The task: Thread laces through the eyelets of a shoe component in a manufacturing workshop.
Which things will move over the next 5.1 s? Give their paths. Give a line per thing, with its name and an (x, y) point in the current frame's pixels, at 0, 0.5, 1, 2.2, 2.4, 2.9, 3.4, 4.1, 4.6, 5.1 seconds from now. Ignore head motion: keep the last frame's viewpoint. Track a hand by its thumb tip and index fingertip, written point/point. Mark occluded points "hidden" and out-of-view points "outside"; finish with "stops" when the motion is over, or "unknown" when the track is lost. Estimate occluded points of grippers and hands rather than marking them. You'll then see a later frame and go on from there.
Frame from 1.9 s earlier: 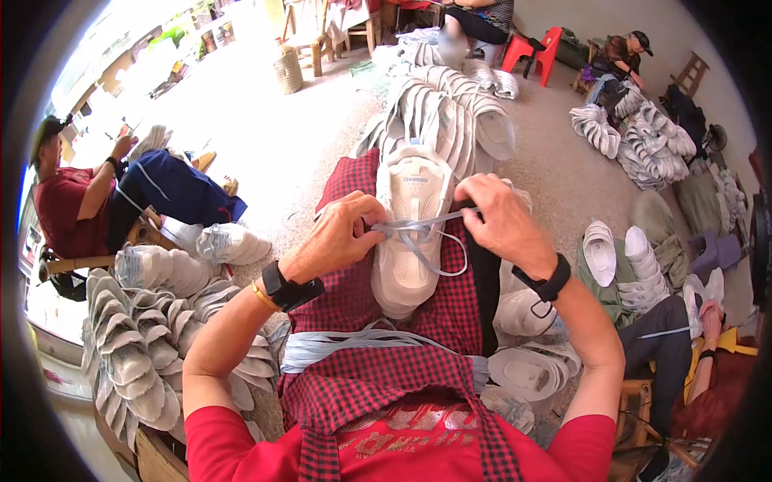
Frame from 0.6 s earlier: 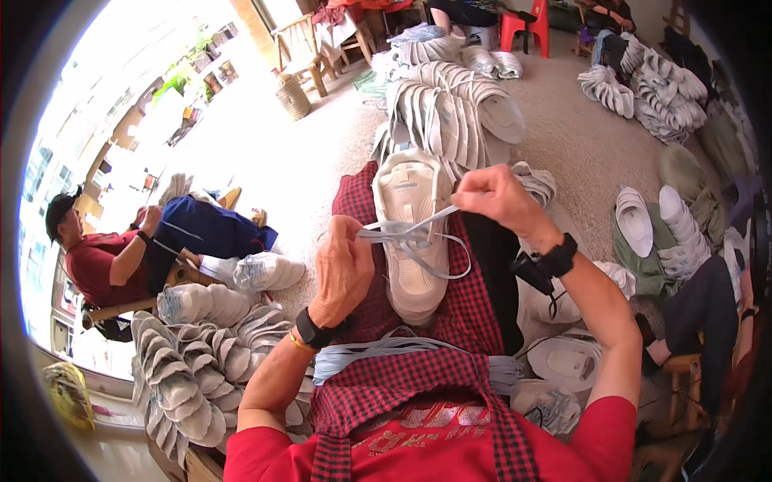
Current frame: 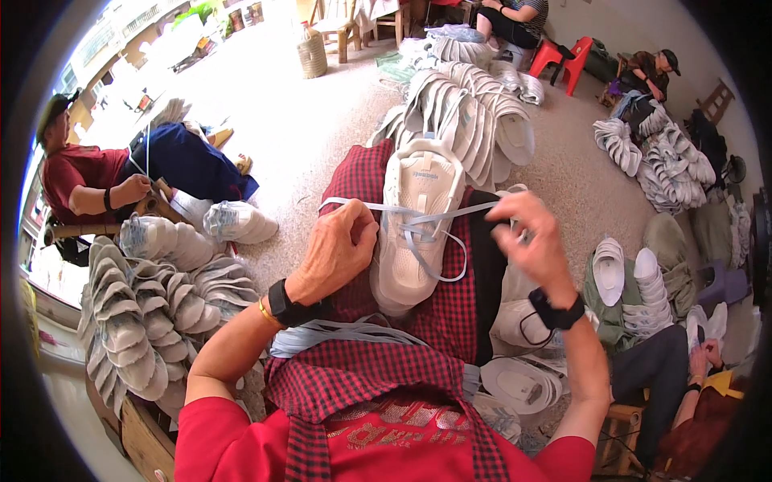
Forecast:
light blue shoelace: (417, 222) (418, 222) (422, 223) (417, 223) (419, 221) (420, 243) outside (414, 230) stops
left hand: (371, 224)/(366, 223) (376, 230)/(375, 227) (388, 204)/(376, 206) (389, 225)/(390, 209) (352, 205)/(360, 201) (103, 159)/(107, 146) unknown
right hand: (500, 234)/(496, 217) (483, 251)/(486, 246) (479, 240)/(489, 231) (455, 224)/(461, 212) (486, 218)/(485, 210) (721, 212)/(718, 197) unknown

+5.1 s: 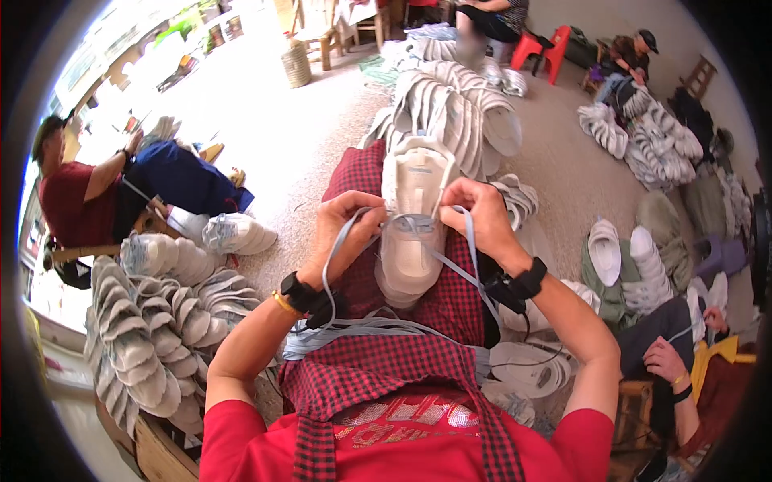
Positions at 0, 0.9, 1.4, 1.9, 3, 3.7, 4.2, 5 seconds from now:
left hand: (382, 211)/(382, 207) (387, 209)/(401, 200) (391, 204)/(390, 196) (411, 196)/(402, 196) (298, 85)/(309, 80) (376, 231)/(383, 216) (368, 186)/(369, 180) (384, 224)/(380, 208)
right hand: (441, 211)/(445, 206) (450, 211)/(440, 190) (457, 204)/(446, 206) (436, 157)/(429, 171) (546, 142)/(534, 151) (464, 223)/(457, 209) (447, 213)/(444, 205) (434, 193)/(435, 180)

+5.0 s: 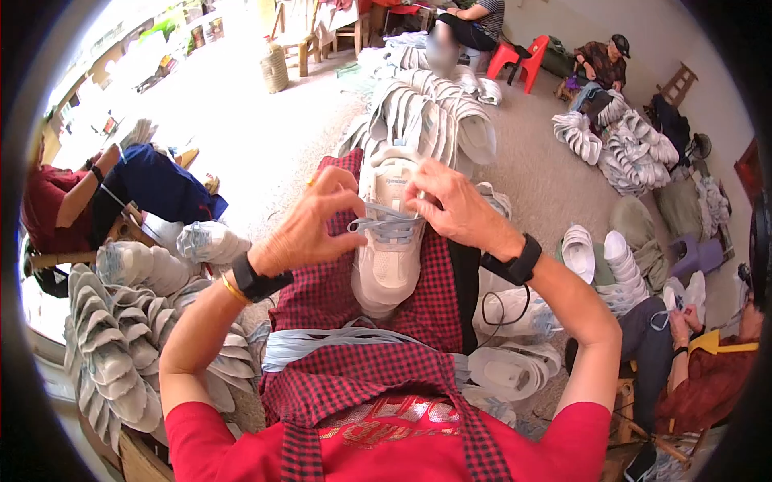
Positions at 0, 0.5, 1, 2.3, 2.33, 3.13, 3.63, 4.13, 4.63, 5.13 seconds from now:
light blue shoelace: (390, 224) (384, 223) (387, 223) (391, 221) (392, 220) (388, 223) (400, 241) (390, 228) stops
left hand: (360, 236)/(357, 220) (354, 247)/(353, 227) (355, 234)/(356, 222) (365, 211)/(359, 196) (359, 208)/(352, 199) (170, 175)/(172, 162) (69, 186)/(69, 176) (261, 172)/(266, 155) (353, 211)/(359, 205) (348, 220)/(354, 214)
right hand: (410, 204)/(412, 191) (399, 205)/(402, 195) (390, 188)/(396, 184) (432, 222)/(431, 199) (431, 222)/(431, 202) (602, 158)/(596, 146) (735, 196)/(736, 183) (448, 214)/(448, 210) (430, 214)/(431, 209) (420, 220)/(421, 211)

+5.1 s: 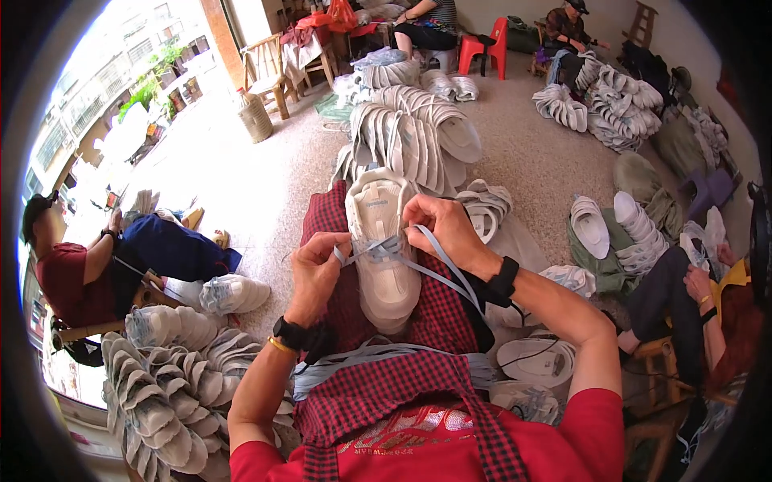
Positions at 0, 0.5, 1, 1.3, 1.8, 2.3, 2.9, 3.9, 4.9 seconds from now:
light blue shoelace: (384, 248) (387, 250) (388, 250) (380, 249) (384, 246) (388, 250) (387, 250) (390, 252) (410, 250)
left hand: (347, 247)/(351, 240) (351, 239)/(352, 231) (352, 242)/(363, 213) (348, 228)/(364, 222) (353, 227)/(369, 219) (385, 214)/(379, 221) (363, 228)/(359, 226) (378, 231)/(377, 224) (393, 232)/(399, 228)
right hand: (412, 232)/(412, 224) (410, 229)/(414, 217) (426, 214)/(421, 205) (381, 220)/(376, 210) (425, 194)/(422, 193) (420, 194)/(417, 183) (384, 209)/(379, 188) (401, 224)/(385, 196) (417, 233)/(405, 203)

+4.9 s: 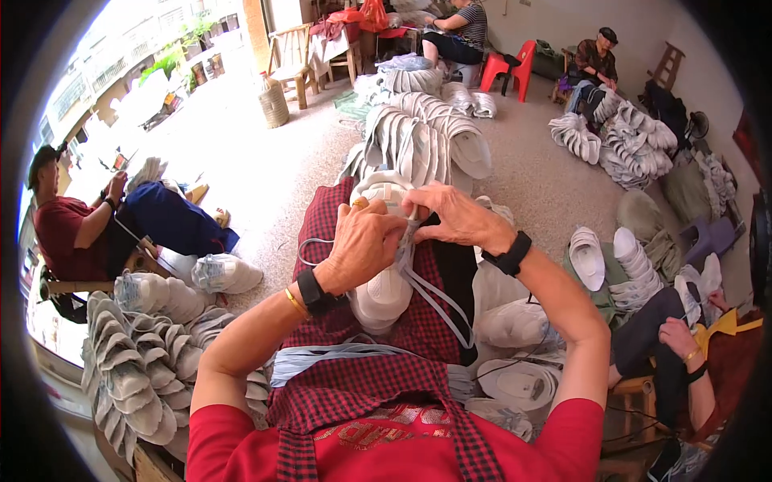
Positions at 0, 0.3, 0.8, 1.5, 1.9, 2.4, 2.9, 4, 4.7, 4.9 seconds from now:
light blue shoelace: (405, 255) (405, 257) (375, 244) (389, 251) stops
left hand: (391, 236)/(398, 232) (387, 232)/(391, 233) (281, 214)/(280, 214) (392, 223)/(393, 214) (384, 246)/(381, 237) (362, 222)/(364, 215) (370, 229)/(375, 221) (368, 227)/(370, 225) (371, 229)/(382, 223) (364, 227)/(366, 220)
right hand: (415, 239)/(407, 208) (410, 237)/(412, 216) (337, 206)/(335, 202) (421, 237)/(419, 234) (408, 229)/(409, 224) (398, 229)/(403, 223) (398, 223)/(385, 199) (408, 233)/(399, 225) stops

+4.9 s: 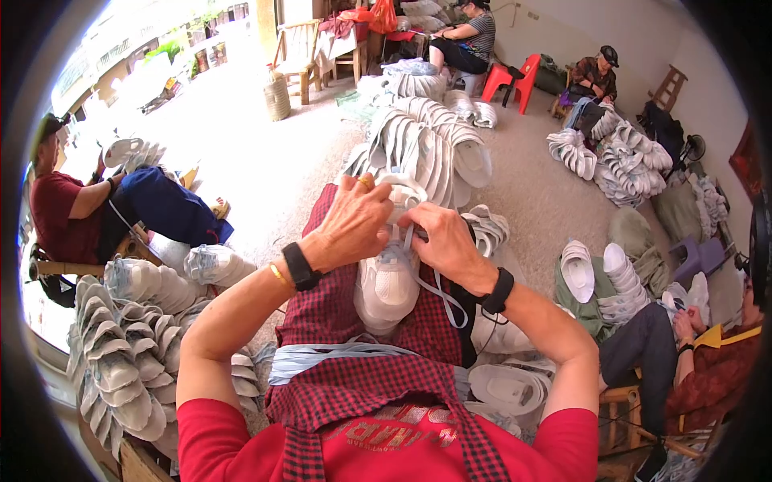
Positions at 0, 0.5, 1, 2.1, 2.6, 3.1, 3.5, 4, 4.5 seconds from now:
light blue shoelace: (397, 251) (394, 237) (393, 239) (391, 237) (393, 241) (395, 234) stops
left hand: (377, 226)/(379, 219) (188, 208)/(184, 207) (304, 237)/(306, 227) (335, 209)/(333, 202) (373, 252)/(376, 245) (359, 230)/(362, 217) (362, 227)/(362, 213) (332, 215)/(334, 206) (313, 210)/(319, 202)
right hand: (416, 234)/(407, 224) (533, 194)/(529, 185) (440, 243)/(434, 229) (422, 237)/(418, 226) (406, 224)/(408, 217) (468, 192)/(464, 184) (441, 225)/(434, 210) (434, 216)/(438, 216) (429, 228)/(432, 221)

